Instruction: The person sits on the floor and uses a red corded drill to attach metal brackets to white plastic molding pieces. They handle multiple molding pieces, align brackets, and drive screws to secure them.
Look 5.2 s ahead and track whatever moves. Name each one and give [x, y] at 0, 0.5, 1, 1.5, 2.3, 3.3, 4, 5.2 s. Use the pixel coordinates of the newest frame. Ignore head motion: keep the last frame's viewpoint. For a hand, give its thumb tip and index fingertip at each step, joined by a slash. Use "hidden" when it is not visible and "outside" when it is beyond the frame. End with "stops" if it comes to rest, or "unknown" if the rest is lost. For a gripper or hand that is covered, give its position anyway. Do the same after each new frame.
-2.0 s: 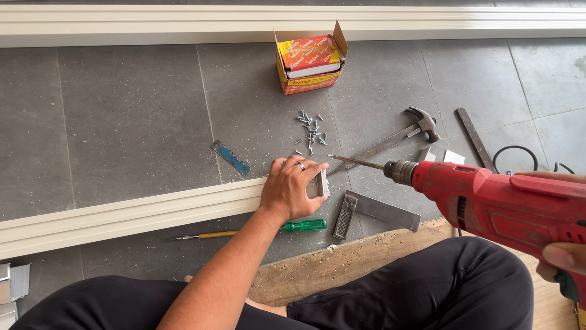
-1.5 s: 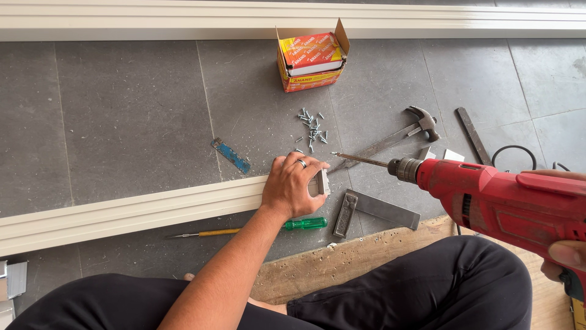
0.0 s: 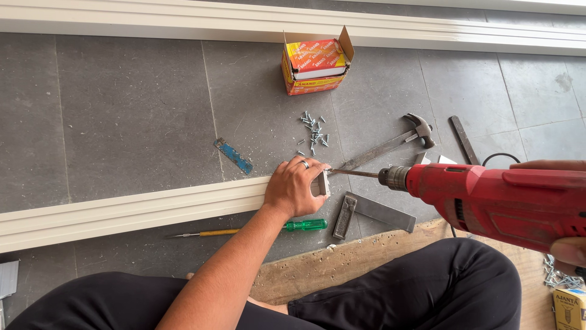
red corded drill: [508, 204] [491, 199] [445, 177] [443, 171] [446, 172] [430, 166] [418, 168] [412, 169]
white grooved molding piece: [128, 212] [128, 212] [132, 212] [129, 212] [142, 213] stops
right hand: [533, 256]/[513, 195] [513, 246]/[497, 176] [438, 219]/[438, 153] [443, 213]/[437, 153] [443, 210]/[422, 153] [433, 203]/[411, 150] [431, 208]/[412, 151] [420, 210]/[399, 151]

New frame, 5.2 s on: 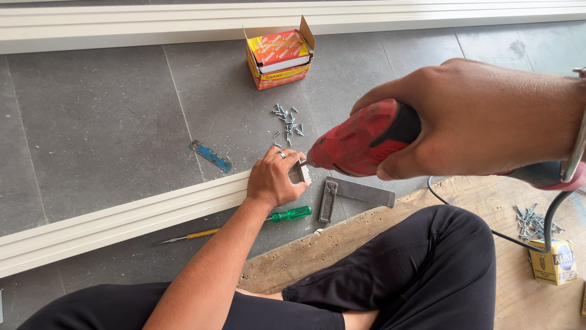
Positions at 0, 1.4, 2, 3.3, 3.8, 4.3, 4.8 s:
red corded drill: [371, 139] [369, 142] [361, 140] [358, 143] [481, 176] [430, 153] [404, 141]
white grooved molding piece: [128, 222] [130, 221] [129, 222] [117, 222] [108, 223] [89, 219] [89, 219]
left hand: [304, 183]/[302, 159] [303, 183]/[301, 160] [303, 183]/[301, 160] [305, 184]/[301, 153] [304, 191]/[291, 152] [292, 149]/[278, 129] [276, 135]/[271, 132]
right hand: [381, 175]/[360, 126] [385, 179]/[357, 132] [378, 177]/[352, 132] [389, 172]/[350, 121] [496, 186]/[472, 156] [457, 150]/[426, 135] [430, 138]/[399, 129]

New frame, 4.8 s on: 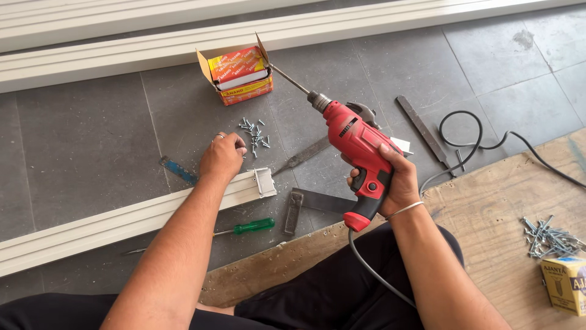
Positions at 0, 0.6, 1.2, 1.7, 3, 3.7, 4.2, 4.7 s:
red corded drill: [362, 148] [333, 199] [318, 213] [328, 220] [371, 164] [275, 170] [256, 165] [253, 159]
white grooved molding piece: [119, 225] [119, 225] [119, 225] [119, 225] [119, 225] [78, 233] [87, 232] [86, 231]
small silver screw: hidden [174, 158] [145, 166] [154, 167] [199, 191] [230, 194] [235, 195] [195, 213]
left hand: [246, 149]/[242, 145] [169, 163]/[177, 160] [142, 168]/[154, 167] [142, 168]/[156, 170] [214, 180]/[224, 176] [256, 206]/[254, 178] [262, 209]/[258, 181] [273, 201]/[250, 156]
right hand: [383, 145]/[360, 137] [359, 203]/[334, 195] [337, 223]/[327, 200] [344, 242]/[332, 181] [373, 171]/[380, 148] [268, 199]/[273, 145] [249, 194]/[264, 147] [249, 200]/[266, 154]

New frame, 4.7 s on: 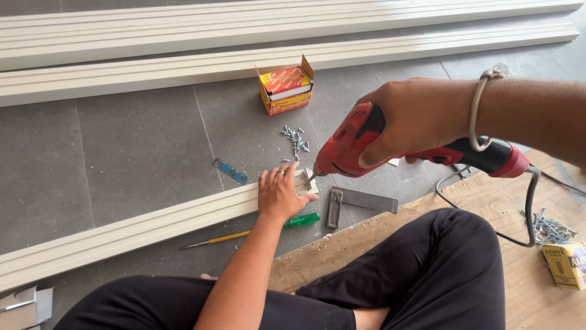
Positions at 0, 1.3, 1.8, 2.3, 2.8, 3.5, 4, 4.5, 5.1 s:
red corded drill: [359, 139] [347, 153] [341, 155] [341, 160] [331, 186] [495, 172] [455, 194] hidden hidden
white grooved molding piece: [128, 236] [150, 225] [151, 224] [153, 224] [147, 223] [147, 229] [117, 234] outside outside
metal angle bracket: [308, 181] [307, 182] [307, 182] [307, 182] [306, 180] [307, 180] [307, 180] [305, 173] [142, 126]
left hand: [318, 199]/[296, 159] [315, 192]/[304, 172] [315, 190]/[305, 171] [316, 193]/[305, 173] [315, 184]/[306, 169] [286, 208]/[277, 165] [176, 207]/[150, 180] [25, 217]/outside [66, 173]/[54, 186]
right hand: [365, 166]/[362, 139] [367, 176]/[354, 147] [362, 176]/[349, 148] [361, 182]/[346, 149] [357, 194]/[329, 174] [506, 160]/[486, 159] [470, 196]/[487, 187] [307, 187]/[294, 160] [150, 148]/[140, 118]

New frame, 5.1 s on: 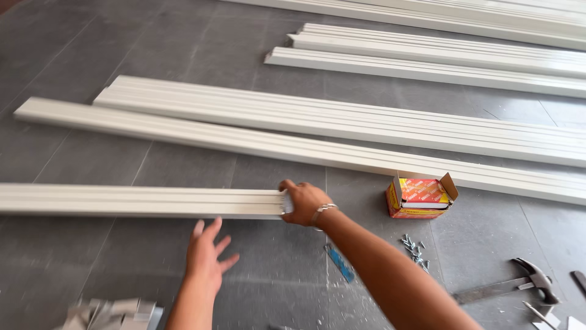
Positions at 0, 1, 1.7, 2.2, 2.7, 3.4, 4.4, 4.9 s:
white grooved molding piece: [137, 200] [124, 210] stops
white grooved molding piece: [339, 156] [350, 160] [397, 149] [296, 268] [303, 284] [300, 280] [247, 290] [227, 278]
metal angle bracket: [287, 202] [284, 188] stops
left hand: [218, 222]/[201, 224] [244, 216]/[223, 216] [274, 126]/[290, 126] [79, 239]/[119, 225] [123, 262]/[137, 254] [86, 272]/[96, 271] [148, 311]/[158, 262] [280, 297]/[290, 260]
right hand: [282, 219]/[283, 190] [443, 188]/[443, 162] [525, 191]/[537, 133] [468, 283]/[449, 222] [385, 311]/[378, 253] [416, 310]/[413, 254] [367, 324]/[373, 273] [319, 300]/[328, 266]

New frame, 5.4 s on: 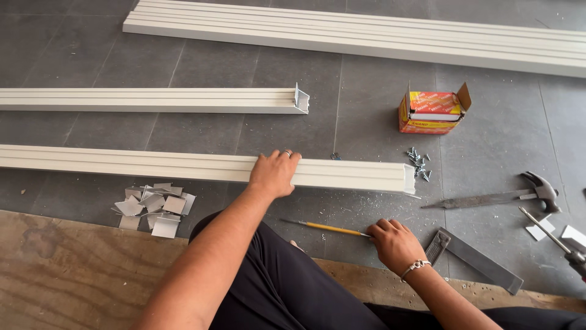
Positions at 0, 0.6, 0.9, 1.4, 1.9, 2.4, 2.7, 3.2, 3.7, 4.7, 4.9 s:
white grooved molding piece: [192, 167] [198, 174] [207, 179] [199, 156] [211, 165] [238, 175] [231, 184] [232, 172] [221, 176] [223, 176] [228, 177]
metal angle bracket: hidden hidden hidden hidden [306, 144] [429, 177] [411, 180] [380, 186] [375, 195] [382, 185] [369, 190]
green-handled screwdriver with yellow shaft: [357, 233] [343, 240] stops
left hand: [288, 187]/[293, 161] [304, 201]/[306, 168] [192, 170]/[194, 164] [165, 167]/[166, 169] [293, 143]/[296, 137] [337, 213]/[341, 169] [329, 215]/[335, 180] [354, 209]/[355, 168] [358, 209]/[357, 171] [356, 215]/[357, 175] [353, 215]/[357, 175]
right hand: [371, 239]/[371, 234] [389, 223]/[396, 196] [365, 214]/[365, 176] [355, 183]/[354, 157] [346, 157]/[348, 146] [436, 167]/[439, 161] [414, 167]/[417, 170] [391, 183]/[381, 180] [379, 193]/[381, 202] [385, 189]/[383, 188] [372, 203]/[377, 185]

